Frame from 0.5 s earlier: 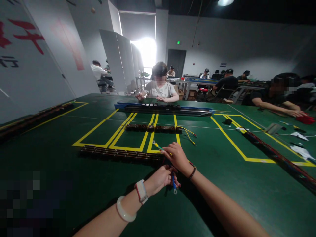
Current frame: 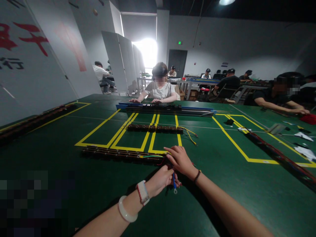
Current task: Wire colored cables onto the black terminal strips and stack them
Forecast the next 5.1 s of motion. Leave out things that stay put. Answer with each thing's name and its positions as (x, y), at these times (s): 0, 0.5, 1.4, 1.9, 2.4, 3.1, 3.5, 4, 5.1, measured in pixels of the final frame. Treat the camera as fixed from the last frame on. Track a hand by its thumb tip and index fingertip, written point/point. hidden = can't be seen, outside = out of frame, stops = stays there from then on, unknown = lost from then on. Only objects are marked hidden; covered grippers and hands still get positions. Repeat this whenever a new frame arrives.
yellow-green cable with ring terminal: (152, 156) (152, 156) (149, 156) (183, 172) stops
yellow cable with red tip: (175, 157) (174, 157) (175, 157) (177, 156) (182, 159) stops
blue cable with ring terminal: (174, 182) (167, 164) (170, 179) (170, 179) hidden hidden hidden hidden hidden
left hand: (177, 169)/(177, 169) (172, 173)/(169, 176) (157, 161)/(161, 159) (173, 178)/(183, 172) (174, 181)/(179, 170) (174, 179)/(179, 170) (173, 178)/(178, 170) stops
right hand: (167, 156)/(164, 149) (182, 159)/(183, 160) (182, 159)/(183, 160) (184, 156)/(182, 153) (156, 213)/(151, 188) (160, 215)/(154, 187) (159, 220)/(151, 198) (160, 218)/(151, 199) (160, 217)/(150, 200)

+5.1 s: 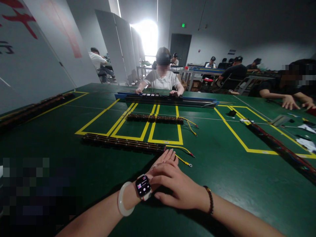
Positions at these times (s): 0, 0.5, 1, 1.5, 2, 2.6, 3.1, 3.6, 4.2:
yellow-green cable with ring terminal: (182, 160) (182, 160) (179, 157) (176, 155) (180, 164) (178, 169) (178, 170) (179, 168) (151, 144)
yellow cable with red tip: (181, 147) (181, 147) (181, 147) (173, 149) (175, 153) (172, 147) (175, 147) stops
blue cable with ring terminal: hidden hidden hidden (169, 172) (175, 169) (171, 171) (171, 172) (169, 171) (170, 176)
left hand: (171, 165)/(177, 159) (178, 171)/(183, 166) (173, 167)/(177, 160) (172, 161)/(169, 161) (175, 157)/(174, 161) (178, 157)/(174, 164) (173, 159)/(175, 163) (173, 158)/(173, 164) (172, 164)/(172, 170)
right hand: (157, 199)/(148, 184) (155, 208)/(145, 196) (171, 164)/(165, 159) (177, 152)/(175, 152) (176, 156)/(175, 158) (178, 152)/(177, 149) (179, 161)/(172, 158) (179, 160)/(172, 158) (158, 147)/(157, 144)

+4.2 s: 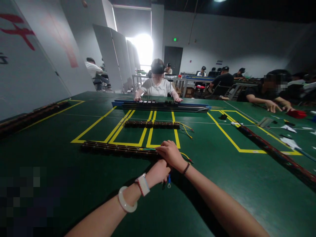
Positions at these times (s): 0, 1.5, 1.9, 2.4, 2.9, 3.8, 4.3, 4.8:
yellow-green cable with ring terminal: (150, 149) (149, 154) (149, 154) (149, 154) (149, 154) (144, 157) (164, 153) (173, 161)
yellow cable with red tip: (184, 155) (184, 155) (173, 150) (169, 151) (169, 150) (168, 151) (173, 152) (179, 153)
blue cable with ring terminal: (169, 179) (168, 158) (167, 158) (168, 160) (167, 161) (167, 175) (167, 175) hidden
left hand: (171, 168)/(171, 173) (166, 168)/(169, 167) (168, 166)/(166, 165) (169, 167)/(166, 165) (170, 168)/(166, 166) (154, 160)/(157, 152) (163, 165)/(169, 155) (166, 173)/(174, 161)
right hand: (157, 151)/(156, 149) (164, 182)/(159, 171) (175, 154)/(173, 148) (173, 153)/(172, 151) (173, 153)/(172, 152) (174, 153)/(172, 153) (176, 159)/(172, 153) (153, 202)/(145, 186)

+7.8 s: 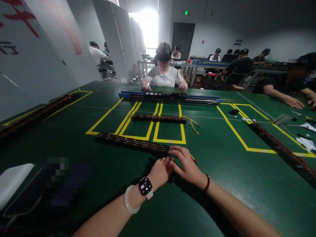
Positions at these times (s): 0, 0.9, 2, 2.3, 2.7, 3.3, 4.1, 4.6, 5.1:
yellow-green cable with ring terminal: hidden hidden hidden hidden (178, 169) (178, 167) (173, 151) (152, 146) (156, 145)
yellow cable with red tip: (193, 157) (175, 150) (170, 149) (171, 151) (174, 151) (176, 144) (180, 145) (183, 146) (176, 146)
blue cable with ring terminal: hidden (174, 170) (171, 153) (171, 154) (171, 157) (171, 154) (180, 169) (180, 173) (170, 166)
right hand: (172, 165)/(168, 155) (175, 160)/(177, 151) (175, 155)/(172, 155) (176, 158)/(172, 155) (179, 153)/(181, 157) (179, 147)/(179, 144) (174, 152)/(168, 146) (158, 147)/(156, 145) (182, 149)/(180, 146)

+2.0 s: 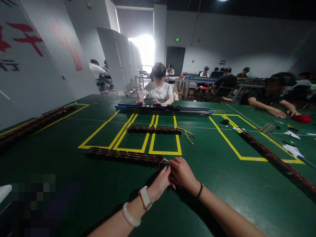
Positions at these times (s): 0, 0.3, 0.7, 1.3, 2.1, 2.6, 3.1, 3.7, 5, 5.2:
yellow-green cable with ring terminal: hidden hidden (174, 181) (175, 179) (169, 162) (147, 158) (152, 158) (153, 159) (178, 170) (170, 165)
yellow cable with red tip: (166, 161) (167, 163) (170, 163) (172, 155) (176, 156) (179, 157) (172, 158) (172, 159) (172, 159) (171, 162)
blue cable with ring terminal: (167, 165) (167, 166) (167, 169) (167, 166) (176, 182) (177, 186) (167, 179) (168, 178) (171, 182) (172, 181)
left hand: (172, 166)/(175, 167) (173, 165)/(174, 171) (173, 166)/(174, 173) (174, 166)/(175, 172) (174, 170)/(175, 171) (175, 173)/(176, 175) (173, 168)/(173, 176) (166, 168)/(165, 165) (173, 174)/(171, 177) (174, 172)/(172, 177)
right hand: (171, 168)/(168, 167) (172, 170)/(168, 167) (175, 165)/(177, 169) (175, 158)/(175, 155) (170, 163)/(164, 158) (154, 160)/(152, 157) (178, 160)/(176, 158) (177, 160)/(176, 159) (174, 163)/(174, 161) (172, 170)/(174, 168)

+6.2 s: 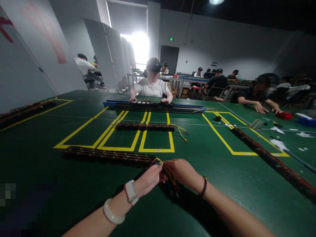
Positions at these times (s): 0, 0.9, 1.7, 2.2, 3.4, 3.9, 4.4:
yellow-green cable with ring terminal: (169, 174) (166, 180) (151, 150) (141, 157) (138, 157) (173, 169) (171, 170)
yellow cable with red tip: (170, 171) (163, 156) (178, 161) (178, 161) (163, 157) stops
blue cable with ring terminal: (169, 186) (160, 164) (163, 187) (163, 188) (162, 188) (162, 188) (162, 185)
left hand: (165, 164)/(166, 168) (163, 164)/(168, 166) (165, 169)/(165, 168) (166, 167)/(165, 170) (151, 161)/(152, 160) (167, 174)/(173, 170) (164, 171)/(161, 177)
right hand: (167, 166)/(165, 169) (169, 158)/(168, 154) (154, 156)/(150, 152) (153, 158)/(150, 150) (167, 158)/(166, 158) (167, 158)/(166, 158) (166, 161)/(166, 159)

